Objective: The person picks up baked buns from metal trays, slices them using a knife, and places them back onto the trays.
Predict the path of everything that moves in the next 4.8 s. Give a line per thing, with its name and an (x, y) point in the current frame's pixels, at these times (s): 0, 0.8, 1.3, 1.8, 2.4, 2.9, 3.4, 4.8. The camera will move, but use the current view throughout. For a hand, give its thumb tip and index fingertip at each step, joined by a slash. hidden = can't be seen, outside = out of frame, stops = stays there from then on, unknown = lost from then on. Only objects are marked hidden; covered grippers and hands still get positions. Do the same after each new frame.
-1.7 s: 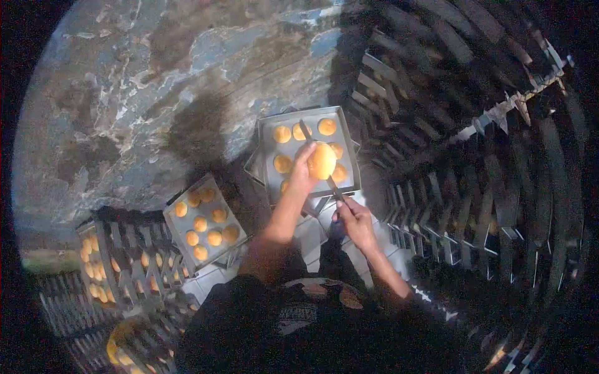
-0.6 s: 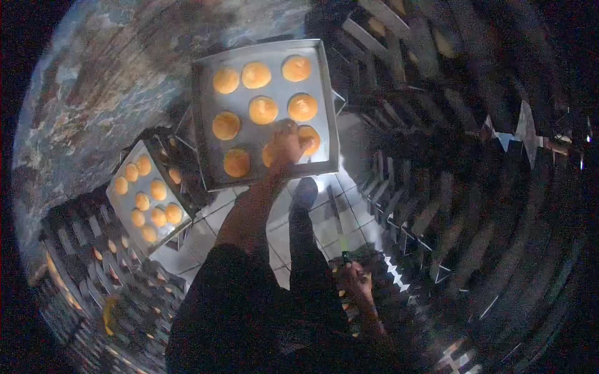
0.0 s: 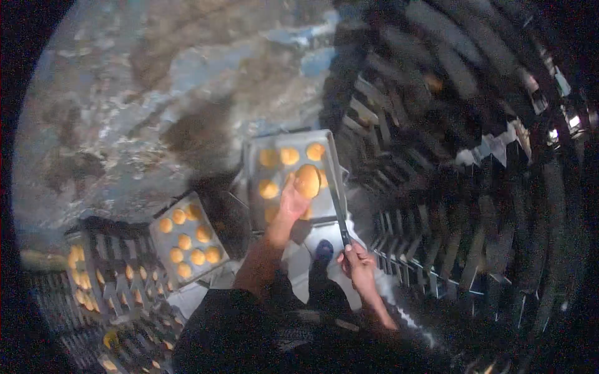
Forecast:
long knife with dark handle: (339, 215) (313, 204) (329, 213) (329, 233) (337, 233) (350, 267) (361, 268) (321, 224)
round golden bun: (308, 180) (297, 176) (310, 182) (311, 188) (329, 201) (327, 203) (334, 205) (334, 205)
round golden bun: (322, 180) (322, 180) (322, 180) (322, 180) (322, 180) (322, 180) (324, 177) (301, 165)
left hand: (292, 174)/(305, 170) (278, 157)/(292, 158) (300, 165)/(307, 163) (307, 173)/(316, 171) (322, 185)/(330, 188) (322, 188)/(331, 192) (327, 173)/(315, 172) (284, 148)/(301, 153)
right hand: (348, 246)/(343, 240) (320, 246)/(318, 233) (333, 247)/(329, 235) (339, 272)/(333, 262) (345, 262)/(340, 255) (361, 293)/(357, 296) (370, 289)/(365, 292) (330, 273)/(331, 255)

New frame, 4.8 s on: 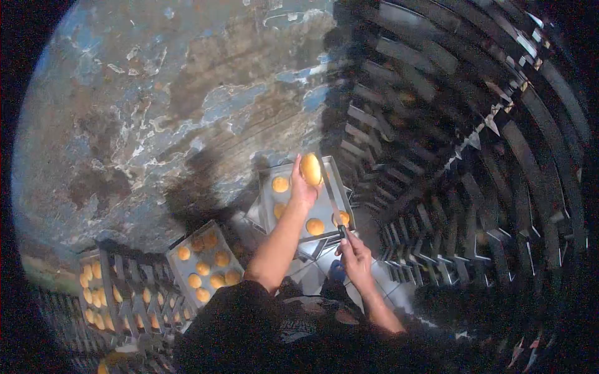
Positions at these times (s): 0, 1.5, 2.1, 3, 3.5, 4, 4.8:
long knife with dark handle: (332, 203) (348, 199) (351, 226) (363, 245) (353, 222) (317, 196) (328, 209)
round golden bun: (311, 169) (342, 199) (335, 202) stops
round golden bun: (305, 201) (305, 201) (305, 201) (304, 201) (314, 196) (291, 178) (309, 188)
left hand: (298, 155)/(310, 158) (336, 180)/(342, 182) (324, 183)/(335, 186) (304, 197)/(297, 198) (314, 192)/(313, 190) (273, 166)/(288, 166) (294, 168)/(307, 173)
right hand: (345, 241)/(344, 229) (359, 220)/(353, 223) (362, 238)/(358, 238) (374, 266)/(373, 264) (365, 243)/(364, 247) (334, 229)/(329, 221) (341, 242)/(341, 231)

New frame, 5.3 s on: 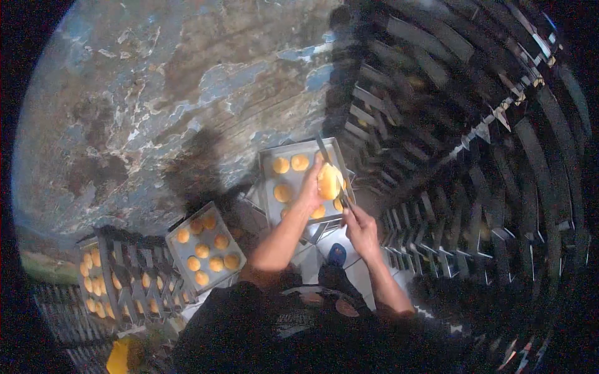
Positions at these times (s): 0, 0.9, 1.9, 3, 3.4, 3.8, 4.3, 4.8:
long knife with dark handle: (338, 181) (337, 184) (353, 232) (345, 161) (327, 163) (329, 175) (342, 185) (351, 182)
round golden bun: (328, 181) (333, 179) (314, 188) stops
round golden bun: (323, 157) (323, 157) (323, 157) (316, 140) (302, 134) (305, 141) (317, 146) (331, 154)
left hand: (313, 156)/(327, 164) (315, 160)/(332, 167) (302, 177)/(299, 181) (299, 133)/(313, 131) (284, 122)/(302, 122) (287, 126)/(306, 125) (301, 127)/(316, 130) (322, 136)/(330, 138)
right hand: (348, 212)/(345, 206) (348, 206)/(345, 203) (365, 245)/(363, 246) (358, 188)/(357, 180) (344, 204)/(345, 191) (344, 222)/(346, 207) (353, 224)/(355, 208) (358, 213)/(359, 199)

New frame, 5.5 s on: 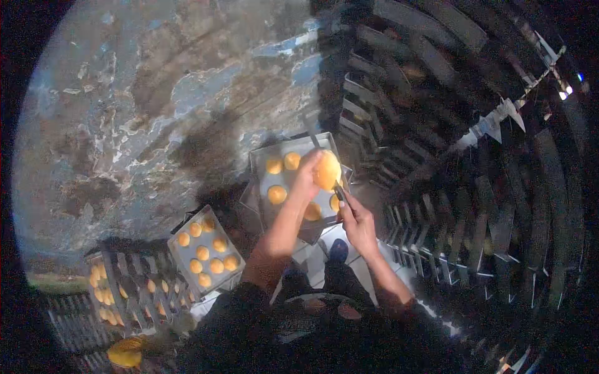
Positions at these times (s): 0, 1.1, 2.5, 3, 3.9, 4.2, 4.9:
long knife with dark handle: (330, 175) (334, 208) (303, 166) (309, 176) (318, 161) (319, 159) (328, 173)
round golden bun: (327, 171) (307, 170) (326, 157) stops
round golden bun: (292, 155) (292, 155) (278, 139) (278, 134) (301, 147) (309, 152) (310, 154)
left hand: (317, 152)/(324, 152) (289, 156)/(304, 155) (255, 123)/(276, 124) (253, 116)/(274, 117) (278, 124)/(296, 129) (288, 127)/(304, 133) (290, 130)/(304, 137)
right hand: (342, 205)/(343, 190) (350, 235)/(347, 229) (321, 204)/(319, 192) (333, 225)/(333, 207) (335, 206)/(337, 189) (337, 203)/(337, 185) (346, 214)/(345, 198)

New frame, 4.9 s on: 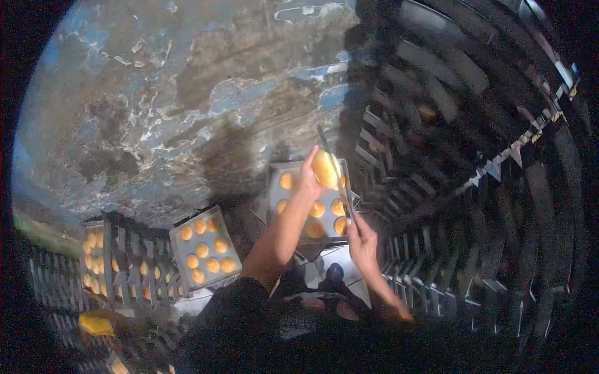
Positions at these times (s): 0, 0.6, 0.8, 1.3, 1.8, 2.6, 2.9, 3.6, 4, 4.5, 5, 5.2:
long knife with dark handle: (340, 185) (335, 189) (337, 192) (332, 183) (327, 189) (337, 236) (336, 247) (309, 178) (314, 180) (325, 182) (330, 182) (330, 175)
round golden bun: (327, 169) (321, 170) (327, 177) (327, 182) (319, 180) (314, 184) stops
round golden bun: (287, 180) (287, 180) (287, 180) (287, 180) (287, 180) (287, 180) (288, 180) (284, 155) (289, 149) (301, 156) (308, 161) (311, 161)
left hand: (313, 144)/(324, 153) (301, 144)/(317, 152) (310, 150)/(323, 158) (314, 155)/(324, 162) (303, 154)/(316, 158) (297, 174)/(285, 172) (294, 181)/(286, 177) (267, 143)/(281, 143) (270, 135)/(285, 136) (285, 139)/(298, 141) (292, 141)/(305, 145) (293, 141)/(308, 144)
right hand: (350, 222)/(351, 210) (349, 219)/(344, 211) (348, 218)/(344, 211) (343, 203)/(338, 201) (340, 210)/(337, 206) (339, 256)/(339, 257) (340, 263)/(339, 266) (322, 211)/(320, 203) (333, 218)/(330, 206) (341, 221)/(338, 209) (346, 221)/(345, 210) (348, 212)/(344, 202)

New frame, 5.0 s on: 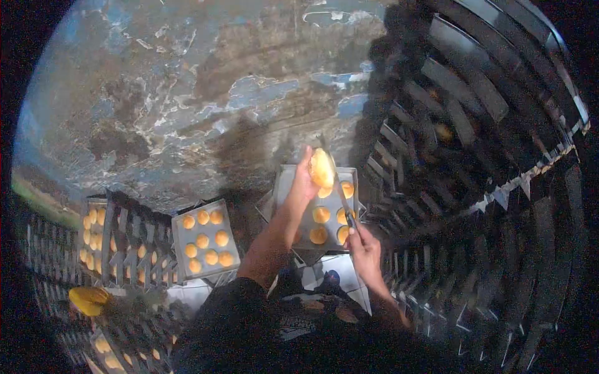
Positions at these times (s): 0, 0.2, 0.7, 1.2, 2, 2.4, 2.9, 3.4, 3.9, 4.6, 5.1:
long knife with dark handle: (341, 193) (342, 186) (343, 200) (342, 197) (325, 200) (314, 196) (330, 265) (337, 263) (320, 256) (299, 259) (349, 270)
square metal baking tray with buns: (317, 208) (317, 208) (317, 208) (317, 208) (317, 208) (317, 208) (317, 208) (315, 208) (223, 240) (205, 240) (205, 240)
round golden bun: (318, 236) (318, 236) (318, 236) (318, 236) (318, 236) (318, 236) (318, 236) (322, 237) (248, 260) (219, 252) (219, 252)
round golden bun: (343, 235) (343, 235) (343, 235) (343, 235) (343, 235) (343, 235) (343, 235) (347, 236) (264, 240) (231, 233) (231, 233)
round golden bun: (344, 216) (344, 216) (344, 216) (344, 216) (344, 216) (344, 216) (344, 216) (346, 216) (251, 227) (219, 224) (219, 224)
round golden bun: (321, 214) (321, 214) (321, 214) (321, 214) (321, 214) (321, 214) (321, 214) (322, 215) (231, 242) (208, 241) (208, 241)
round golden bun: (346, 190) (346, 190) (346, 190) (346, 190) (346, 190) (346, 190) (346, 190) (353, 192) (241, 208) (204, 211) (204, 211)
round golden bun: (324, 191) (324, 191) (324, 191) (324, 191) (324, 191) (324, 191) (324, 191) (323, 189) (216, 221) (193, 226) (193, 226)
round golden bun: (321, 168) (324, 169) (323, 181) (334, 191) (321, 191) (314, 189) (290, 178) (296, 189) (199, 238) (182, 245) (182, 245)
left hand: (307, 147)/(319, 152) (308, 147)/(323, 151) (318, 159)/(329, 165) (330, 169)/(336, 174) (310, 170)/(320, 175) (302, 170)/(315, 175) (271, 176)/(275, 184) (278, 233)/(276, 238) (206, 281)/(211, 283) (200, 255)/(192, 258) (309, 240)/(306, 231)
right hand: (351, 233)/(351, 222) (355, 225)/(352, 214) (354, 236)/(349, 234) (352, 224)/(347, 224) (333, 223)/(329, 222) (320, 214)/(317, 214) (331, 295)/(336, 288) (341, 295)/(343, 289) (341, 272)/(340, 272) (316, 282)/(315, 275) (346, 296)/(349, 293)

